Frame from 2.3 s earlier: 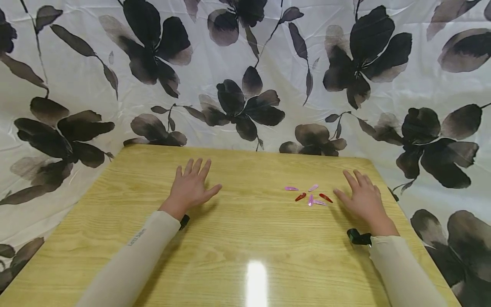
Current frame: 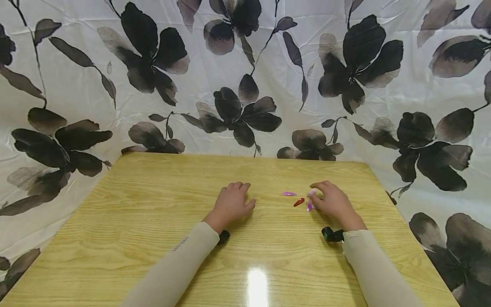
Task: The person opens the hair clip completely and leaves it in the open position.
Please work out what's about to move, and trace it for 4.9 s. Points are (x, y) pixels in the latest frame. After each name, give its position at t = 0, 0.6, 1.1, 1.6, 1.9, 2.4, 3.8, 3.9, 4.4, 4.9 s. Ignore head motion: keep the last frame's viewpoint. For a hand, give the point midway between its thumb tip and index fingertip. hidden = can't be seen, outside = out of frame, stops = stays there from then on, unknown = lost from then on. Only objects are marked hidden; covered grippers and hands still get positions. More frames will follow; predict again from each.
left hand: (245, 191) (253, 195) (259, 199) (265, 202) (267, 204) (273, 205) (282, 208) (283, 208) (282, 205) (281, 205)
right hand: (302, 190) (299, 193) (297, 196) (295, 198) (295, 198) (294, 199) (293, 201) stops

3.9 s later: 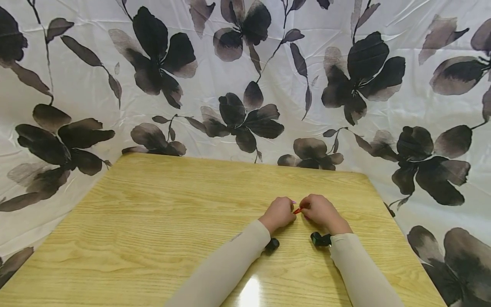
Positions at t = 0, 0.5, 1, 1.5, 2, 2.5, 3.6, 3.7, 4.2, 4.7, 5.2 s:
red snap hair clip: (298, 211) (297, 210) (297, 209) (294, 205) (288, 202) (280, 204) (263, 207) stops
left hand: (283, 215) (282, 211) (282, 211) (280, 205) (274, 201) (266, 202) (250, 206) stops
right hand: (293, 208) (293, 209) (293, 209) (291, 205) (285, 204) (276, 204) (261, 208) stops

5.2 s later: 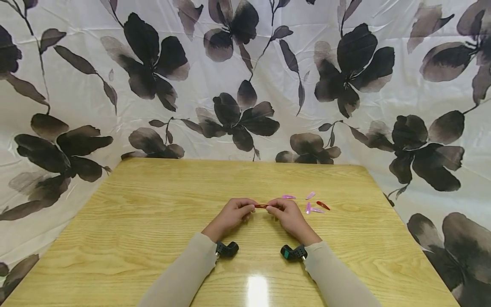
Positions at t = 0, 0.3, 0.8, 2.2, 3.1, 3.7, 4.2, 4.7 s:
red snap hair clip: (261, 206) (261, 206) (261, 208) (260, 209) (260, 215) stops
left hand: (249, 205) (250, 205) (249, 206) (249, 208) (247, 213) stops

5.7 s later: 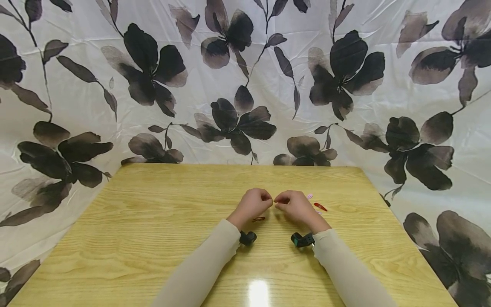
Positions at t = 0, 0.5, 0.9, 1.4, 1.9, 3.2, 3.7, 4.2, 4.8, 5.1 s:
pink snap hair clip: (286, 199) (286, 199) (286, 199) (286, 199) (286, 199) (287, 197) (284, 194) (281, 193) (277, 194) (274, 197)
right hand: (267, 203) (275, 196) (278, 195) (281, 195) (283, 198) (283, 199) (282, 195) (279, 195) (274, 195) (272, 197)

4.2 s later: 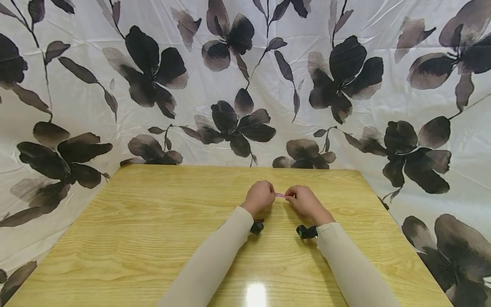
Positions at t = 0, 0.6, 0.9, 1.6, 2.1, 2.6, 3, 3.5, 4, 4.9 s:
pink snap hair clip: (280, 195) (276, 196) (274, 199) (268, 203) (264, 206) (262, 208) (261, 210) (261, 210) (262, 212) (259, 217)
left hand: (265, 195) (263, 197) (261, 198) (258, 202) (254, 205) (253, 207) (252, 208) (251, 208) (251, 211) (248, 214)
right hand: (278, 197) (274, 197) (271, 199) (265, 203) (262, 206) (260, 208) (259, 209) (259, 210) (259, 211) (256, 216)

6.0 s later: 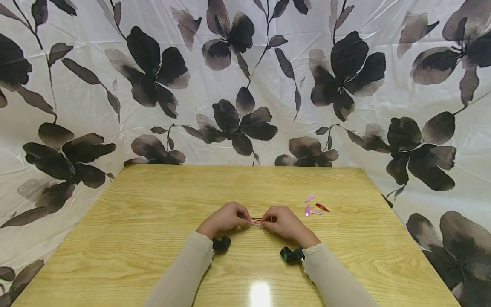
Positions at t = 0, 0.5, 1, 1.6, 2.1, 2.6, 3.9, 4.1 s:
left hand: (244, 223) (243, 223) (243, 224) (243, 223) (242, 223) (243, 221) (270, 201) (275, 200)
right hand: (254, 222) (253, 223) (253, 224) (253, 225) (253, 225) (254, 222) (282, 199) (286, 197)

